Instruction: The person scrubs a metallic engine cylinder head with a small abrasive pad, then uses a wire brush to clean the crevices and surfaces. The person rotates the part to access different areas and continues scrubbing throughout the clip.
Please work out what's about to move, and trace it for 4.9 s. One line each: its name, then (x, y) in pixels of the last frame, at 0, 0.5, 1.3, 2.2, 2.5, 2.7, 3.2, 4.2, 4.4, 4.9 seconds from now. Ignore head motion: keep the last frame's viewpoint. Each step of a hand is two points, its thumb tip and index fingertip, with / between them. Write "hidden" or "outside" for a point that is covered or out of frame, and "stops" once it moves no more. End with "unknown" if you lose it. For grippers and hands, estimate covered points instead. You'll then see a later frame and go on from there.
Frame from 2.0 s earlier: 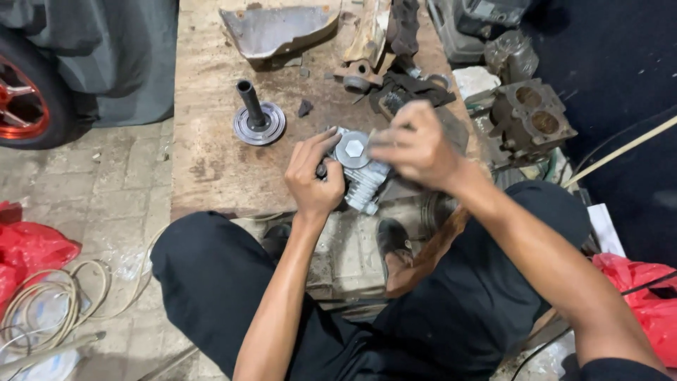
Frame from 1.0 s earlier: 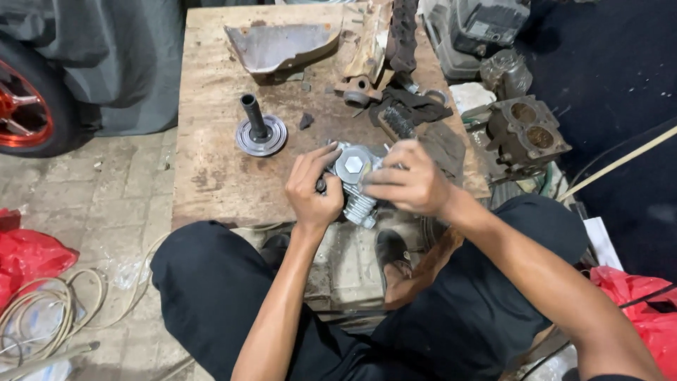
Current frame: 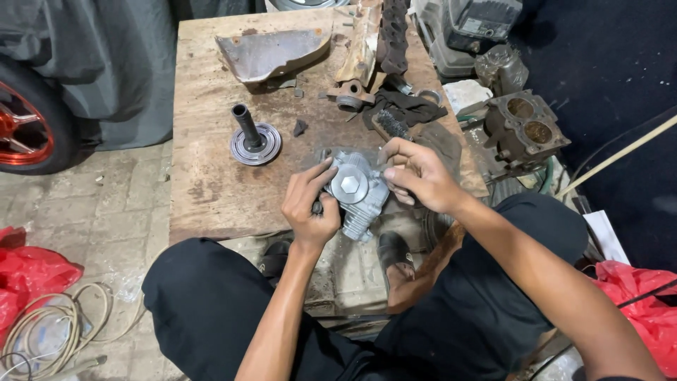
small abrasive pad: (387, 169) (379, 166) (356, 179) (360, 180) (361, 184) (366, 167) (368, 173) (373, 160) (373, 168) (389, 164)
right hand: (398, 149)/(396, 142) (381, 168)/(380, 163) (373, 192)/(363, 188) (362, 192)/(359, 187) (361, 200)/(360, 193) (366, 180)/(367, 172) (366, 187)/(366, 178) (368, 172)/(375, 165) (374, 175)/(377, 172) (397, 153)/(383, 157)

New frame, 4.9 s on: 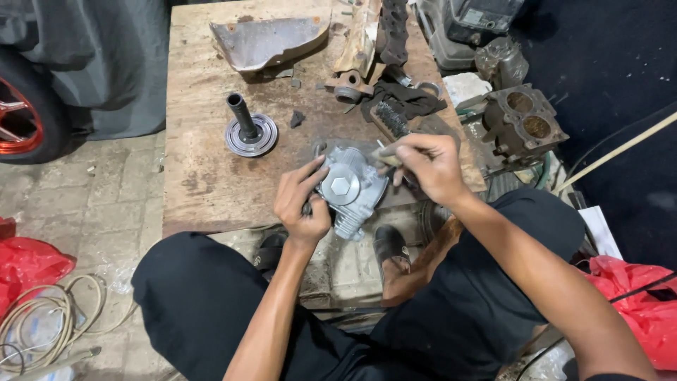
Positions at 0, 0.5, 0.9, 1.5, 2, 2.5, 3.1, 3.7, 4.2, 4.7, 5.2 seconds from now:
small abrasive pad: (387, 159) (374, 186) (360, 166) (361, 166) (366, 163) (366, 166) (368, 163) hidden hidden hidden (395, 146)
left hand: (313, 187)/(332, 166) (316, 186)/(333, 166) (317, 179)/(334, 156) (317, 174)/(333, 152) (322, 174)/(337, 152) (321, 175)/(338, 155) (323, 176)/(338, 156) (316, 178)/(336, 157) (322, 179)/(340, 159) stops
right hand: (396, 147)/(381, 151) (372, 174)/(371, 165) (366, 168)/(362, 163) (366, 170)/(364, 167) (368, 167)/(369, 159) (364, 171)/(368, 166) (364, 169)/(372, 165) (357, 179)/(370, 180) (364, 164)/(372, 168) (358, 182)/(368, 176) (399, 143)/(400, 137)

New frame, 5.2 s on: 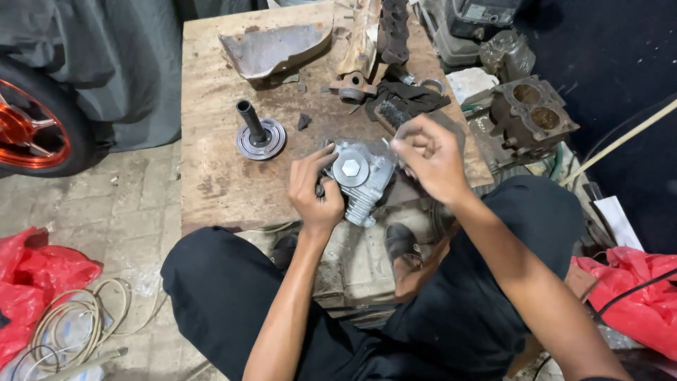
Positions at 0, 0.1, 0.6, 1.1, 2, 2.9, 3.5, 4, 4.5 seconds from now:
small abrasive pad: (394, 144) (386, 152) (369, 162) (370, 158) (372, 159) (367, 170) (366, 162) (366, 170) (374, 158)
right hand: (397, 141)/(398, 135) (389, 154)/(387, 146) (367, 166)/(369, 161) (367, 162)/(372, 160) (368, 161)/(373, 158) (364, 177)/(369, 171) (362, 163)/(369, 160) (363, 169)/(372, 168) (356, 178)/(363, 175)

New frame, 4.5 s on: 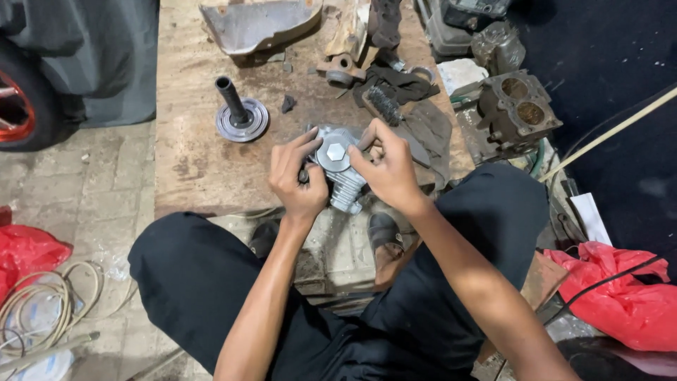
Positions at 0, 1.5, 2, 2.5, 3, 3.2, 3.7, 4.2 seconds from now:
right hand: (339, 167)/(346, 165) (345, 161)/(352, 156) (351, 155)/(358, 153) (350, 159)/(356, 155) (348, 155)/(355, 152) (348, 160)/(355, 154) (347, 154)/(355, 150) (358, 142)/(360, 143)

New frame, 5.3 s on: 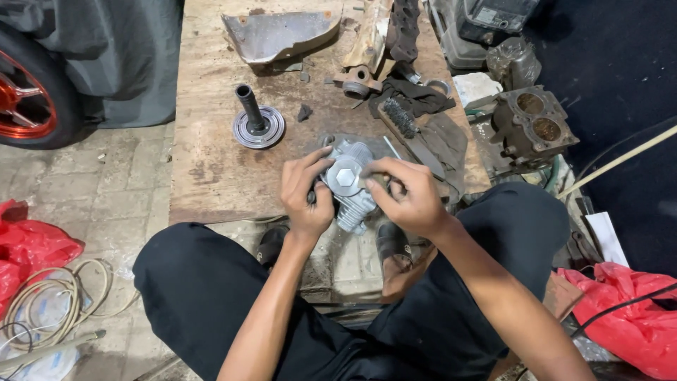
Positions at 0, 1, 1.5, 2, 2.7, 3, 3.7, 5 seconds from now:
small abrasive pad: (365, 179) (367, 182) (371, 181) (370, 180) (376, 165) (367, 172) (366, 179) (370, 166)
right hand: (371, 177)/(364, 172) (366, 191)/(367, 188) (368, 189)/(370, 184) (361, 189)/(369, 187) (377, 168)/(377, 167) (366, 181)/(364, 179) (364, 189)/(365, 185) (368, 179)/(369, 173)

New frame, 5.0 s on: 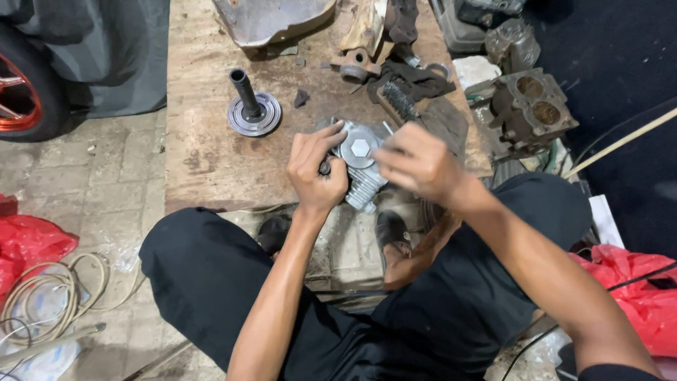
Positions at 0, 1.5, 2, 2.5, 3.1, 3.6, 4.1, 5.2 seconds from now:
small abrasive pad: (378, 149) (378, 149) (376, 156) (380, 141) (383, 136) (379, 150) (374, 159) (378, 149)

